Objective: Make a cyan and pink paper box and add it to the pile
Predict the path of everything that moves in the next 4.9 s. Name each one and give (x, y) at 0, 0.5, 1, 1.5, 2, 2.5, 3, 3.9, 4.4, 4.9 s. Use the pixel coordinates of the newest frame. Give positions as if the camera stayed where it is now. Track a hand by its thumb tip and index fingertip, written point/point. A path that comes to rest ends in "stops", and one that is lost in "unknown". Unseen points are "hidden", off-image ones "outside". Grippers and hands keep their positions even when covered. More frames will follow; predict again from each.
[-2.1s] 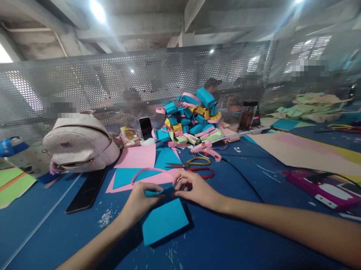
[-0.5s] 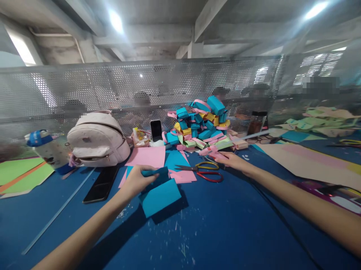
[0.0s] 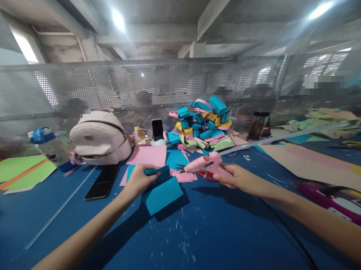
pink hot glue gun: (208, 164) (193, 167) (195, 166) (196, 167) (196, 165) (195, 166) (198, 166) (214, 153) (217, 149) (218, 152)
right hand: (210, 173)/(207, 177) (197, 178)/(188, 169) (200, 177)/(191, 171) (201, 179)/(188, 167) (200, 177)/(189, 167) (199, 179)/(187, 167) (202, 178)/(188, 168) (216, 161)/(210, 161) (218, 153)/(220, 157) (218, 156)/(219, 159)

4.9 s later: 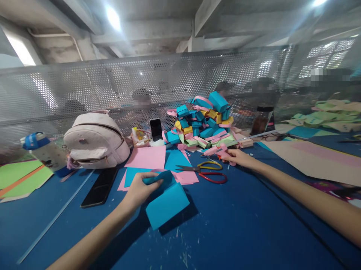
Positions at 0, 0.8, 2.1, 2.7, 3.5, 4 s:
cyan paper box with pink handle: (166, 200) (170, 206) (176, 213) (177, 215) (180, 205) (177, 191)
left hand: (164, 181)/(162, 177) (170, 184)/(168, 184) (171, 191)/(178, 190) (169, 186)/(167, 189) (166, 188)/(167, 188) (159, 179)/(160, 173)
right hand: (220, 156)/(220, 159) (199, 184)/(195, 187) (180, 190)/(184, 190) (187, 177)/(187, 191) (181, 192)/(186, 195) (185, 175)/(188, 179)

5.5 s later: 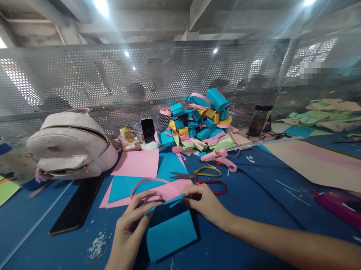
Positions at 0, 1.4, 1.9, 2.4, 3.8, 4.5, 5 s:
cyan paper box with pink handle: (170, 227) (172, 231) (172, 230) (170, 226) (169, 232) (169, 228) (173, 234)
left hand: (152, 209)/(161, 202) (153, 212)/(162, 205) (154, 210)/(161, 204) (152, 207)/(154, 220) (153, 209)/(158, 218) (150, 210)/(157, 216) (169, 258)/(175, 227)
right hand: (178, 201)/(182, 205) (179, 200)/(184, 206) (181, 200)/(186, 204) (179, 199)/(185, 202) (179, 207)/(186, 209) (179, 198)/(183, 200) (186, 194)/(178, 197)

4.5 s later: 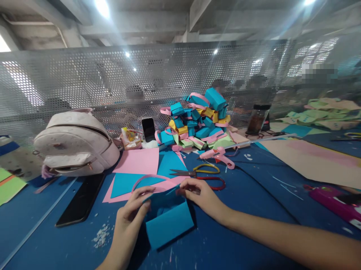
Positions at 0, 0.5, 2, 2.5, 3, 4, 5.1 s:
cyan paper box with pink handle: (168, 218) (172, 221) (169, 214) (169, 212) (169, 212) (169, 212) (174, 208)
left hand: (150, 201)/(156, 207) (167, 240)/(173, 215) (164, 218)/(156, 184) (163, 215)/(156, 186) (163, 216)/(159, 189) (163, 215)/(160, 189) (132, 191)/(140, 192)
right hand: (177, 191)/(182, 193) (184, 187)/(177, 189) (179, 198)/(177, 197) (183, 185)/(181, 192) (186, 193)/(179, 190) (176, 209)/(171, 194) (187, 185)/(181, 175)

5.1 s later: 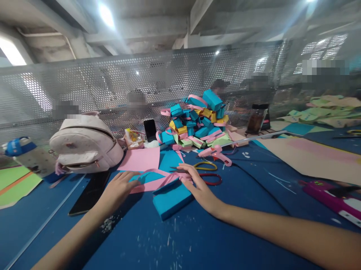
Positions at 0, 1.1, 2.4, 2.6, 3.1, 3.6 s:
cyan paper box with pink handle: (172, 200) (159, 187) stops
pink paper strip: (155, 171) (160, 174) (167, 213) (177, 257) (179, 241) (176, 219)
left hand: (135, 184)/(142, 185) (155, 168)/(155, 163) (142, 222)/(136, 235) outside (175, 258)/(173, 262) (169, 215)/(176, 221)
right hand: (183, 178)/(178, 169) (180, 231)/(172, 230) (191, 193)/(198, 204) (193, 213)/(200, 214) (188, 232)/(191, 218) (185, 228)/(187, 212)

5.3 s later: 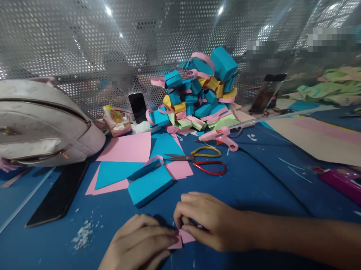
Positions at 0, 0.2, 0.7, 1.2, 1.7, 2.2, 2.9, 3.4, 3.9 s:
pink paper strip: (182, 238) (184, 239) (183, 239) (183, 239) (180, 238) (173, 235) stops
left hand: (171, 250)/(179, 240) (174, 249)/(180, 240) (172, 254)/(181, 249) (173, 254)/(181, 249) (175, 250)/(180, 244) unknown
right hand: (188, 226)/(182, 229) (189, 229)/(182, 231) (186, 223)/(182, 226) (184, 225)/(181, 229) (180, 229)/(178, 229) (178, 226)/(177, 227) (179, 229)/(178, 224) (180, 229)/(182, 223) (181, 225)/(188, 228)

